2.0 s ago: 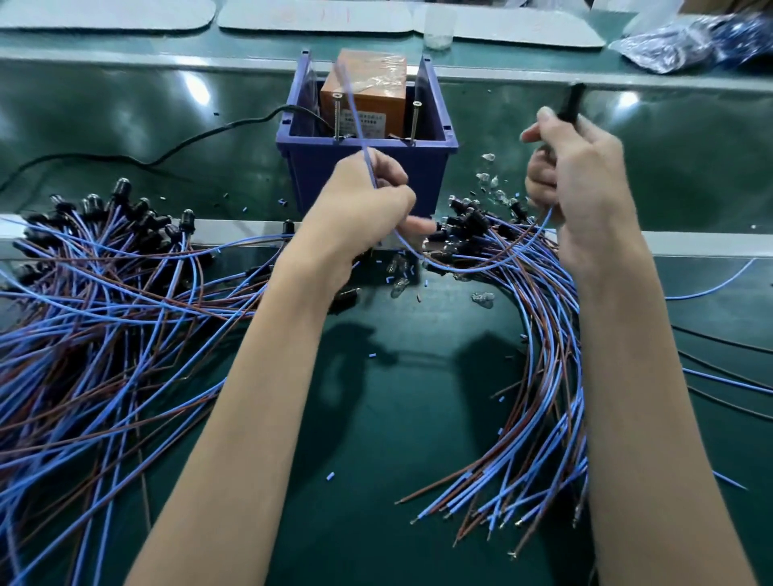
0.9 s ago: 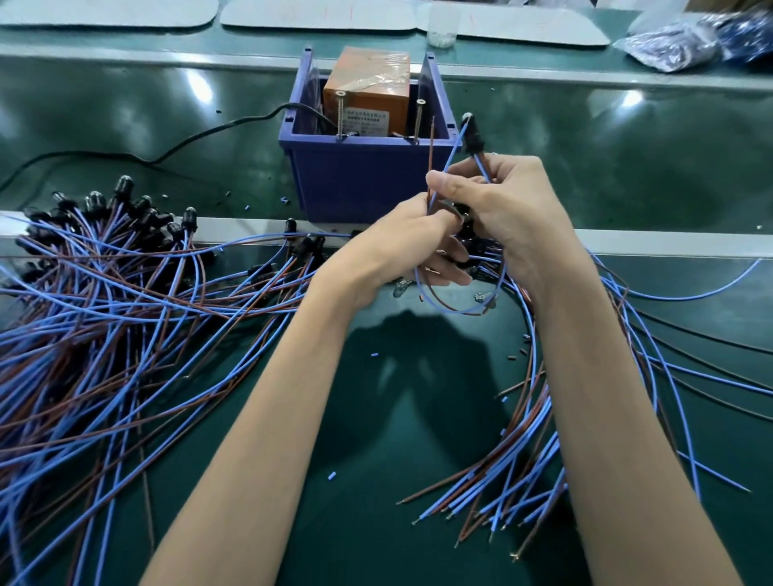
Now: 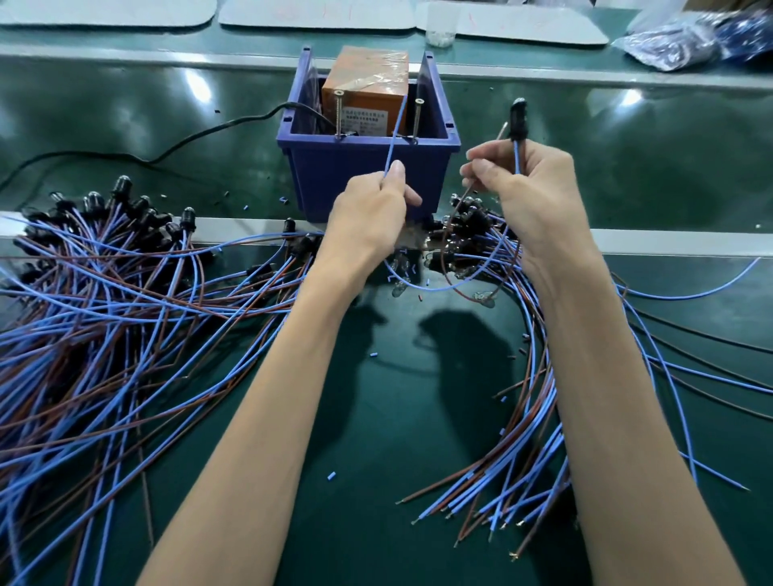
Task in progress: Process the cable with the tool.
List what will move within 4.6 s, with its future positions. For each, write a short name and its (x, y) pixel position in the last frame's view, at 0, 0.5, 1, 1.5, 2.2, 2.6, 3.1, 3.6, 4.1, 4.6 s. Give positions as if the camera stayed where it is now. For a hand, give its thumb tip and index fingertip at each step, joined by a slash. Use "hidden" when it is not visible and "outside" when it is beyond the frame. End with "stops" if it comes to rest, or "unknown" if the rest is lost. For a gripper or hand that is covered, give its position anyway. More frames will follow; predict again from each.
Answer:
blue and brown cable with black bulb socket: (441, 288) (425, 259) (411, 251) (395, 257) (382, 249) (383, 250) (380, 248) (379, 250) stops
left hand: (400, 159)/(425, 201) (352, 130)/(365, 127) (293, 130)/(293, 101) (286, 151)/(311, 139) (308, 143)/(326, 148) (312, 145)/(330, 152) (313, 146)/(330, 156) (315, 145)/(332, 151) (318, 150)/(334, 153) (321, 152)/(336, 157)
right hand: (475, 168)/(469, 160) (494, 145)/(495, 144) (482, 157)/(474, 138) (463, 163)/(449, 146) (451, 157)/(436, 146) (451, 162)/(435, 148) (453, 163)/(436, 149) (449, 162)/(437, 159) stops

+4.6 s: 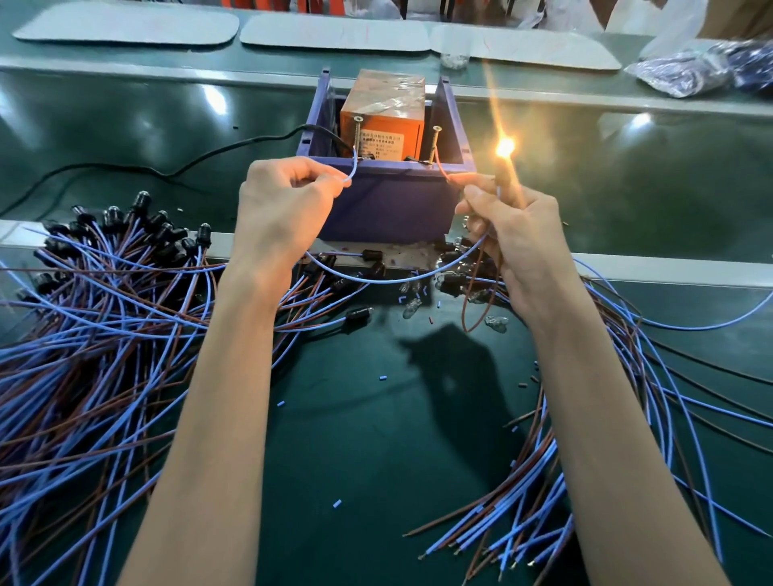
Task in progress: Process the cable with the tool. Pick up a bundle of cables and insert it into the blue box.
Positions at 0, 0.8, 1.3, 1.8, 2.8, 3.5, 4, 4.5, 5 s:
blue and brown cable with black bulb socket: (396, 282) (410, 322) (434, 339) (511, 311) (552, 365) (551, 374) stops
blue and brown cable with black bulb socket: (312, 327) (312, 327) (312, 327) (312, 327) (312, 327) (315, 330) (477, 218) (441, 222) (410, 175)
left hand: (339, 175)/(354, 180) (347, 196)/(353, 205) (392, 222)/(349, 165) (532, 352)/(472, 361) (531, 385)/(514, 378) (376, 318)/(367, 311) (487, 215)/(486, 210) (474, 188)/(479, 267) (345, 142)/(395, 160)
right hand: (464, 191)/(450, 180) (459, 211)/(442, 232) (504, 177)/(489, 225) (538, 186)/(524, 190) (511, 273)/(519, 261) (492, 227)/(503, 237) (441, 259)/(437, 245) (490, 157)/(476, 191) (576, 113)/(539, 160)

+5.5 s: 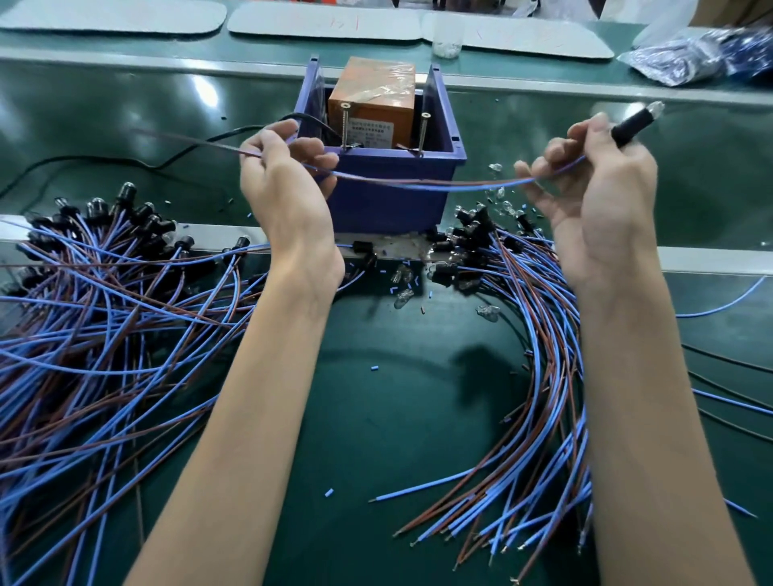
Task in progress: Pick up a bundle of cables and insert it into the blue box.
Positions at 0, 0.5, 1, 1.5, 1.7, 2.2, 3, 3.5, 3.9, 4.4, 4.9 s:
blue and brown cable with black bulb socket: (405, 184) (466, 272) (457, 274) (454, 284) (453, 285) (455, 287) (445, 237) (436, 247) (429, 253) (422, 263) (423, 259)
left hand: (267, 144)/(297, 132) (416, 184)/(444, 176) (458, 166)/(437, 177) (473, 173)/(453, 186) (471, 172)/(449, 182) (441, 150)/(424, 158) (338, 133)/(338, 122) (303, 170)/(318, 157) (305, 169)/(328, 158) (311, 172)/(332, 156) (308, 168)/(338, 150)
right hand: (591, 120)/(571, 133) (495, 150)/(487, 173) (468, 164)/(458, 182) (441, 204)/(459, 199) (439, 199)/(458, 202) (454, 173)/(471, 181) (498, 158)/(499, 141) (471, 178)/(460, 168) (467, 182)/(451, 175) (460, 186)/(442, 177) (468, 184)/(445, 179)

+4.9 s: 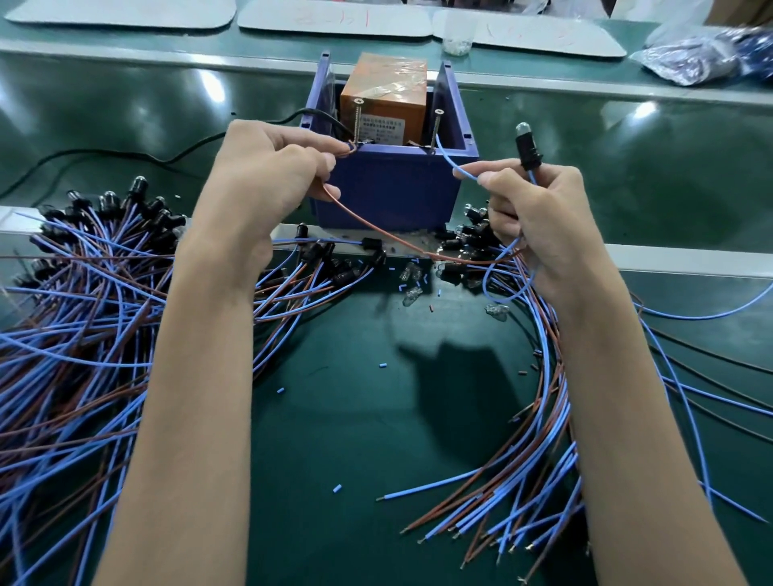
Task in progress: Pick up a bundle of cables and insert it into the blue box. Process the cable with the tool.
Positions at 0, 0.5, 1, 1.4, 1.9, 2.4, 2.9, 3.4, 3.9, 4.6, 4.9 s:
blue and brown cable with black bulb socket: (435, 256) (435, 262) (441, 252) (450, 239) (450, 236) (449, 236) (449, 245) (448, 250) (447, 249) (475, 337) (479, 299)
left hand: (321, 163)/(351, 145) (329, 160)/(359, 144) (330, 159)/(361, 143) (335, 158)/(366, 142) (337, 157)/(367, 143) (334, 159)/(365, 144) (334, 164)/(363, 146) (340, 166)/(366, 144) (341, 167)/(369, 147) (414, 258)/(367, 291) (479, 295)/(459, 234)
right hand: (480, 182)/(458, 176) (474, 185)/(452, 182) (499, 179)/(478, 172) (519, 180)/(502, 181) (524, 181)/(508, 180) (526, 180)/(508, 179) (515, 174)/(513, 177) (512, 177)/(511, 179) (514, 177)/(510, 179) (497, 187)/(479, 225) (554, 128)/(507, 216)

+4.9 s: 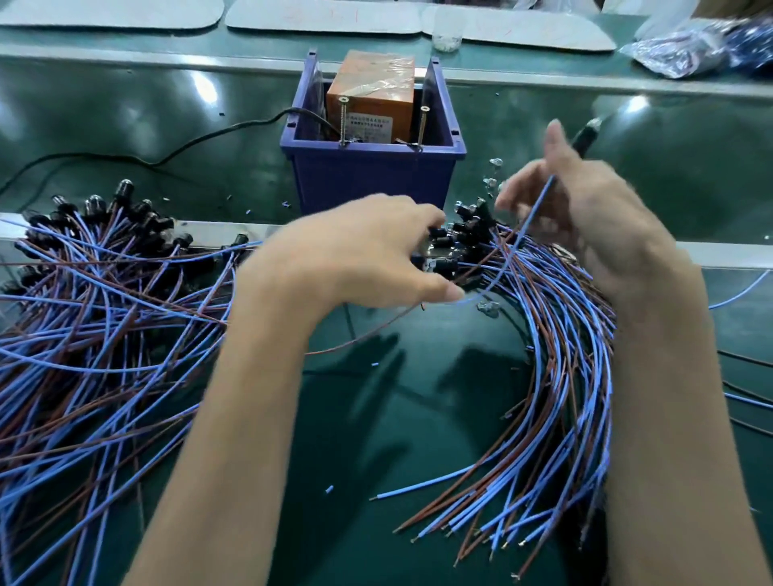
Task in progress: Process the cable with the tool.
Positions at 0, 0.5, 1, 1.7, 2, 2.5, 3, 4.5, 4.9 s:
blue and brown cable with black bulb socket: (465, 296) (541, 298) (548, 341) (554, 354) (554, 354) (554, 354) (554, 354) hidden hidden
blue and brown cable with black bulb socket: hidden hidden hidden (256, 305) (256, 306) (424, 212) (475, 185) (485, 332) (489, 333)
left hand: (467, 292)/(448, 232) (526, 351)/(503, 338) (492, 355)/(478, 352) (357, 271)/(355, 254) (359, 266)/(357, 247) (431, 198)/(437, 197) (490, 147)/(475, 252) (513, 221)/(489, 233) (530, 245)/(470, 227)
right hand: (539, 122)/(494, 212) (562, 136)/(560, 136) (504, 248)/(500, 229) (503, 213)/(510, 216) (493, 205)/(502, 217) (433, 209)/(424, 223) (501, 130)/(485, 165) (448, 194)/(455, 202) (453, 197)/(458, 199)

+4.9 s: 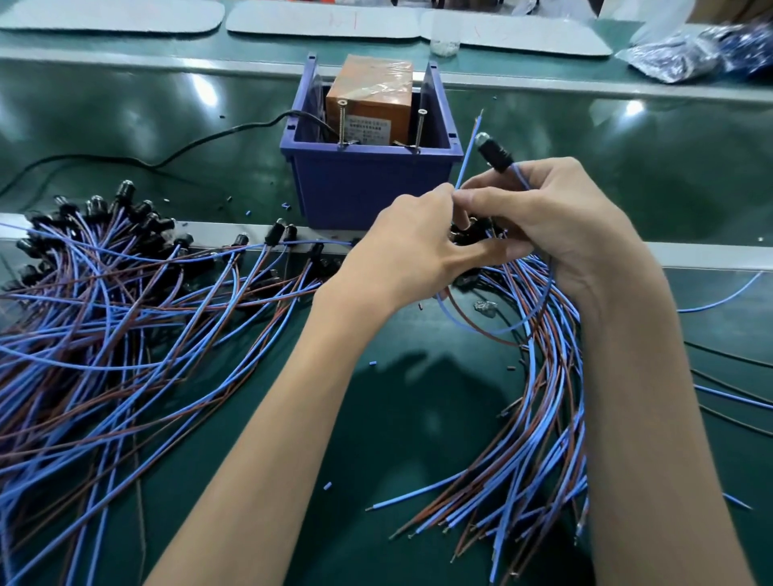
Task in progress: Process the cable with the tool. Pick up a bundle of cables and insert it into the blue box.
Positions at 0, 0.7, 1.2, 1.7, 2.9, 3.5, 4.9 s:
blue and brown cable with black bulb socket: (486, 332) (481, 301) (452, 295) (427, 275) (428, 281) (429, 293) (529, 346)
left hand: (525, 245)/(467, 228) (418, 163)/(416, 212) (360, 163)/(397, 133) (312, 183)/(329, 148) (303, 172)/(331, 140) (316, 170)/(350, 156) (474, 350)/(457, 337)
right hand: (450, 199)/(455, 200) (490, 161)/(487, 163) (480, 168)/(465, 172) (460, 173)/(452, 157) (454, 173)/(441, 173) (456, 170)/(437, 174) (499, 246)/(509, 244)

